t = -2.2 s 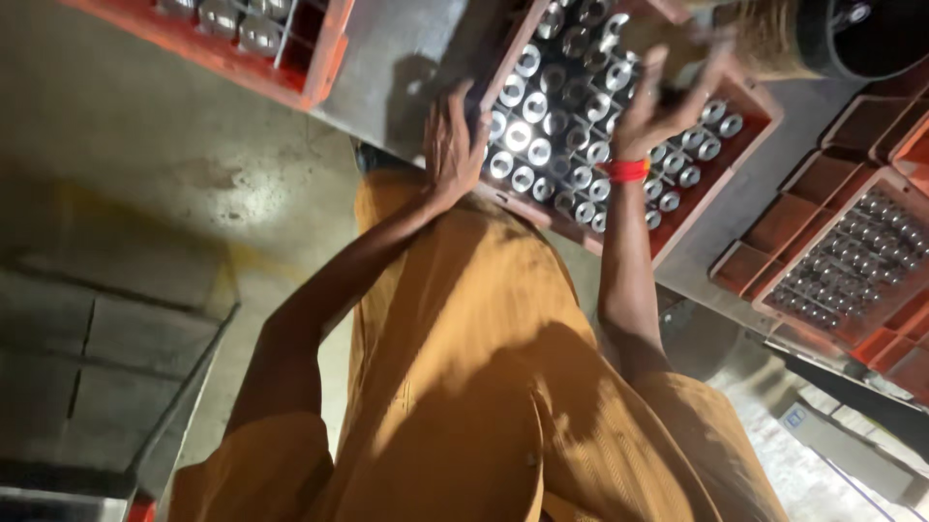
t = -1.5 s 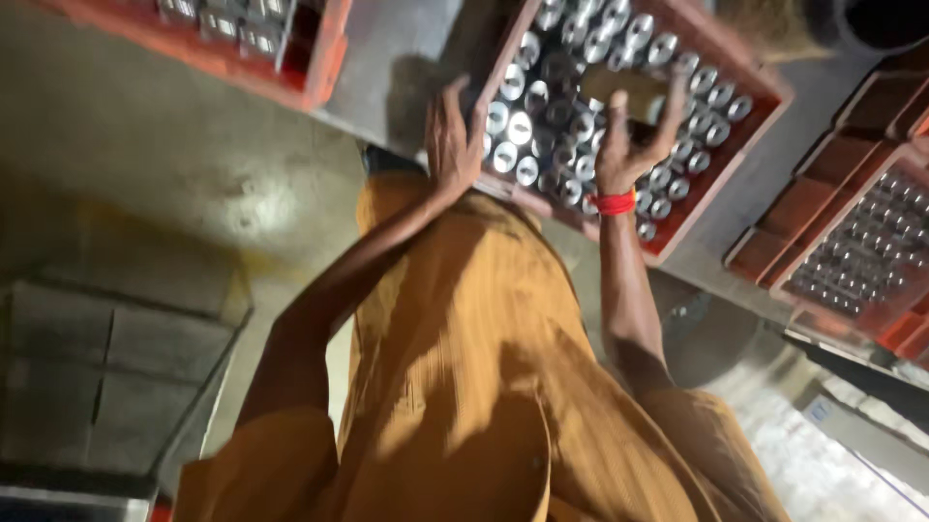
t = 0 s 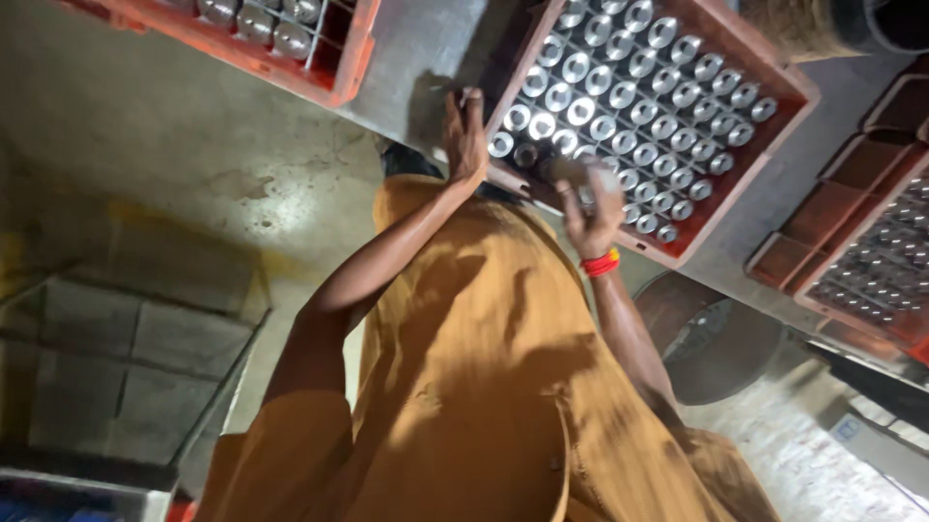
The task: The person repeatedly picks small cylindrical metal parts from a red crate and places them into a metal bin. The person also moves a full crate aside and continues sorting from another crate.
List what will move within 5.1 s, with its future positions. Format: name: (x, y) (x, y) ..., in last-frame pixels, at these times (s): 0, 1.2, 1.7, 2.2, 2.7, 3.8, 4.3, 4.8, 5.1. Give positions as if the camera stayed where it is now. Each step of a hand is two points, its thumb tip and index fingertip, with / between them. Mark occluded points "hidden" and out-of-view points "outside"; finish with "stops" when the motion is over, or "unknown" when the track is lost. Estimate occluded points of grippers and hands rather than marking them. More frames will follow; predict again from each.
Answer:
pale plastic cylindrical block: (578, 178) (665, 36) (657, 6) outside (611, 52) (579, 193) (891, 74) outside outside
left hand: (474, 86)/(454, 79) (507, 113)/(496, 96) (507, 106)/(497, 91) (497, 114)/(487, 98) (479, 102)/(468, 88) (437, 85)/(430, 77) (420, 76)/(410, 64) (421, 81)/(409, 69) (457, 97)/(444, 67)
right hand: (557, 183)/(580, 164) (644, 45)/(699, 21) (637, 6)/outside outside (595, 49)/(636, 12) (554, 198)/(577, 177) (846, 58)/outside (824, 5)/outside (584, 164)/(592, 146)

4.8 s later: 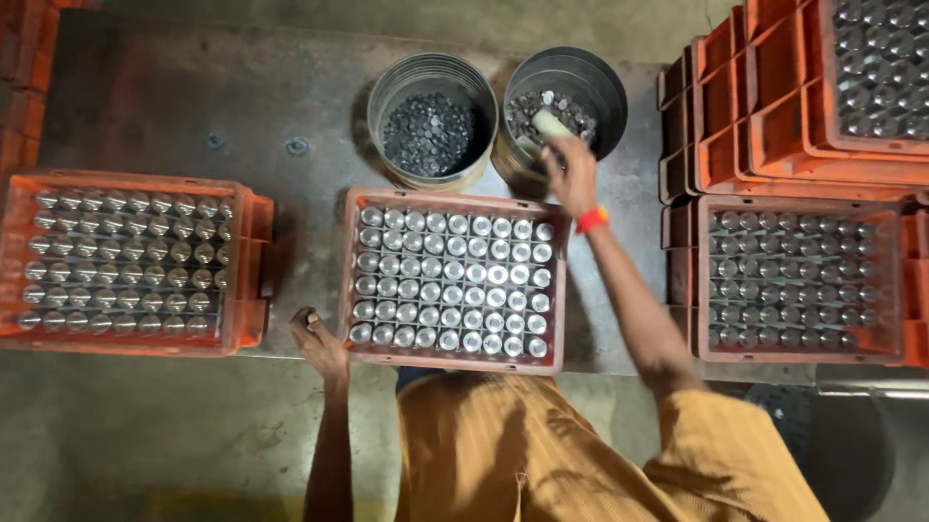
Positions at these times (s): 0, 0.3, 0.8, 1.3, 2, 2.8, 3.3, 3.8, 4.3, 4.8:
metal cylinder: (372, 216) (372, 216) (372, 216) hidden hidden hidden (388, 205) stops
metal cylinder: (393, 219) hidden hidden hidden hidden hidden (414, 209) (461, 207) (419, 211) hidden
metal cylinder: (415, 220) hidden hidden hidden hidden hidden hidden hidden hidden (442, 210)
metal cylinder: (437, 222) hidden hidden hidden hidden hidden hidden hidden hidden (462, 215)
left hand: (311, 311)/(306, 306) (356, 309)/(338, 294) (363, 324)/(374, 316) (375, 330)/(387, 317) (402, 270)/(391, 253) (368, 263)/(357, 255) (404, 208)/(383, 182) (362, 175)/(384, 186) (404, 232)/(409, 208) (460, 209)/(439, 201)
right hand: (544, 150)/(543, 135) (464, 315)/(465, 299) (391, 332)/(388, 326) (400, 335)/(388, 321) (478, 287)/(479, 275) (535, 296)/(535, 283) (411, 215)/(416, 195) (492, 176)/(481, 168) (450, 245)/(438, 212) (452, 213)/(459, 204)

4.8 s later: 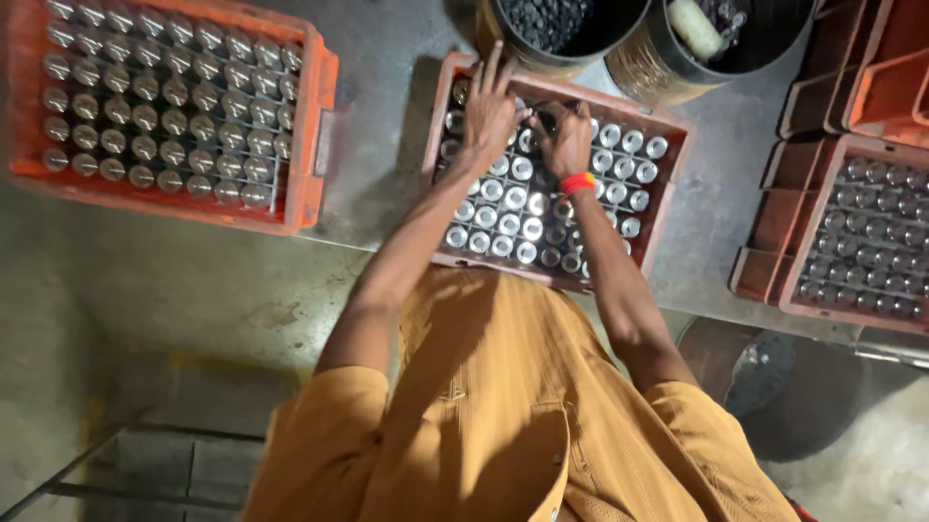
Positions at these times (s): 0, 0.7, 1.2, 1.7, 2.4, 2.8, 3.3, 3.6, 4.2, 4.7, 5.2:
metal cylinder: (633, 141) (633, 141) hidden hidden (635, 139) (662, 154) (634, 140) stops
metal cylinder: (656, 146) (656, 146) (656, 146) (656, 146) hidden hidden (652, 143) (693, 161) (657, 143) stops
left hand: (532, 111)/(509, 98) (513, 120)/(527, 96) (554, 116)/(553, 96) (564, 133)/(557, 99) (624, 129)/(599, 117) (627, 132)/(608, 107) (534, 146)/(542, 133) (456, 159)/(458, 147) (414, 162)/(405, 146) (420, 159)/(411, 145) (472, 127)/(456, 105)
right hand: (526, 115)/(536, 105) (559, 139)/(562, 118) (578, 122)/(585, 114) (582, 144)/(603, 120) (623, 142)/(641, 127) (646, 149)/(680, 125) (639, 141)/(663, 123) (710, 160)/(718, 150) (634, 199)/(655, 170) (537, 201)/(543, 188) (475, 139)/(484, 126)

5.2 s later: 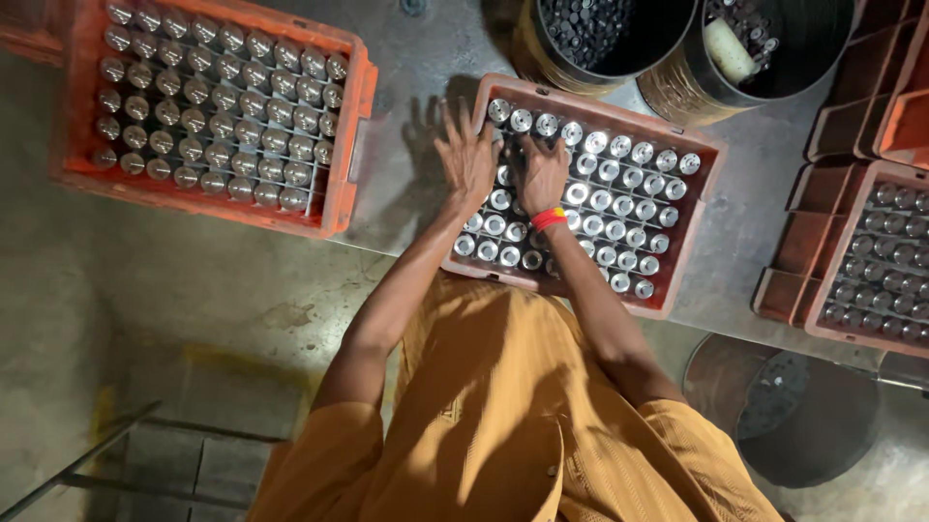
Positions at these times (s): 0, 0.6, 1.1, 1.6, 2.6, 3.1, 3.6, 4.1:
metal cylinder: (517, 145) (545, 165) (518, 148) stops
metal cylinder: hidden hidden (506, 177) (544, 183) (512, 173) stops
metal cylinder: hidden hidden hidden hidden (504, 200) (521, 214) (505, 201) (505, 201)
metal cylinder: hidden hidden hidden hidden hidden hidden (501, 226) (540, 228)
left hand: (504, 141)/(489, 119) (507, 146)/(490, 125) (482, 182)/(475, 153) (479, 160)/(477, 149) (483, 187)/(474, 170) (487, 226)/(481, 198) (486, 222)/(470, 201) (483, 216)/(480, 205)
right hand: (507, 153)/(515, 141) (533, 165)/(542, 154) (507, 191)/(515, 173) (576, 171)/(573, 160) (496, 206)/(504, 198) (515, 229)/(526, 204) (494, 231)/(499, 219) (542, 228)/(525, 232)

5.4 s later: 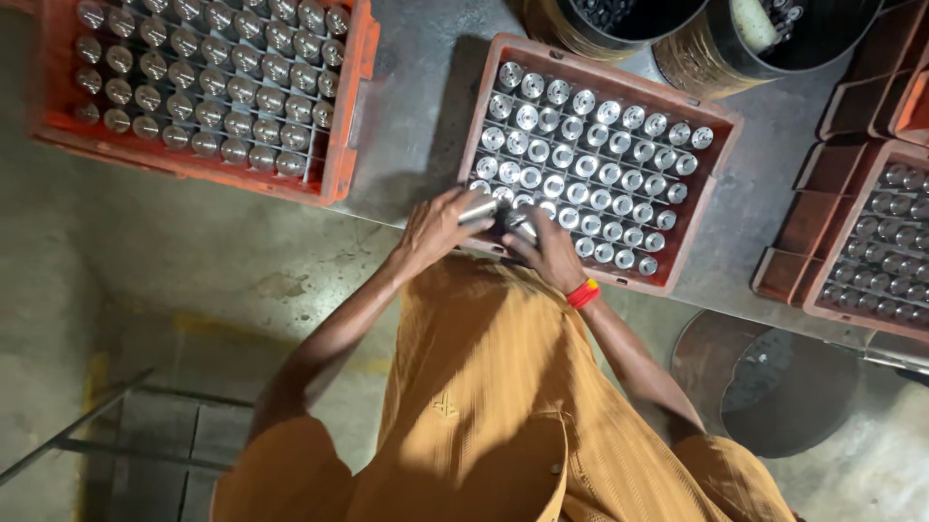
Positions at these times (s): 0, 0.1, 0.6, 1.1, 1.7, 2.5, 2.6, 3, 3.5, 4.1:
metal cylinder: hidden (573, 127) (570, 126) (628, 138) (571, 125) stops
left hand: (482, 226)/(477, 198) (473, 237)/(478, 215) (545, 133)/(539, 108) (550, 81)/(540, 111) (526, 156)/(531, 132) (525, 172)/(534, 147) (525, 167)/(541, 140) (532, 175)/(522, 143) (534, 179)/(522, 158) (528, 196)/(520, 163)
right hand: (511, 240)/(524, 214) (508, 245)/(506, 219) (566, 136)/(577, 126) (677, 126)/(671, 100) (565, 165)/(574, 140) (554, 179)/(578, 161) (564, 185)/(574, 155) (538, 183)/(555, 168) (535, 187)/(548, 174) (548, 206)/(567, 188)

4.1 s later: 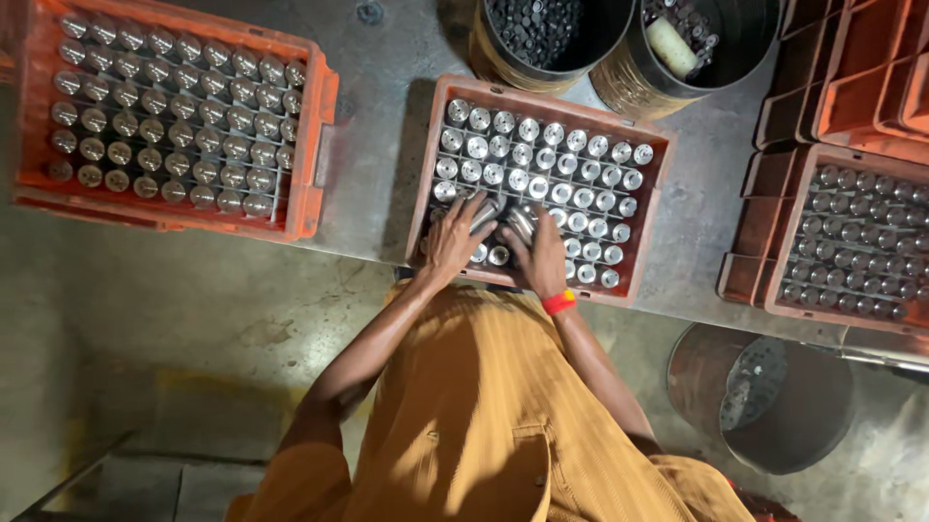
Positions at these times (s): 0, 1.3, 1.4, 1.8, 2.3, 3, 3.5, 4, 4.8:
metal cylinder: (521, 223) (514, 205) (514, 205) (514, 205) hidden hidden hidden hidden hidden
metal cylinder: hidden (501, 256) (502, 256) (508, 257) (522, 260) hidden hidden hidden hidden
metal cylinder: hidden hidden hidden (567, 164) (567, 164) (569, 160) (593, 187) (562, 166) hidden
left hand: (493, 223)/(482, 193) (474, 248)/(489, 229) (471, 253)/(489, 242) (468, 252)/(483, 243) (478, 264)/(478, 243) (564, 152)/(545, 129) (542, 143)/(541, 165) (532, 189)/(528, 174) (528, 196)/(520, 180)
right hand: (512, 231)/(529, 213) (513, 257)/(515, 237) (510, 258)/(510, 245) (512, 265)/(515, 255) (516, 270)/(525, 244) (552, 156)/(563, 147) (606, 161)/(598, 152) (558, 201)/(568, 187) (545, 199)/(558, 183)

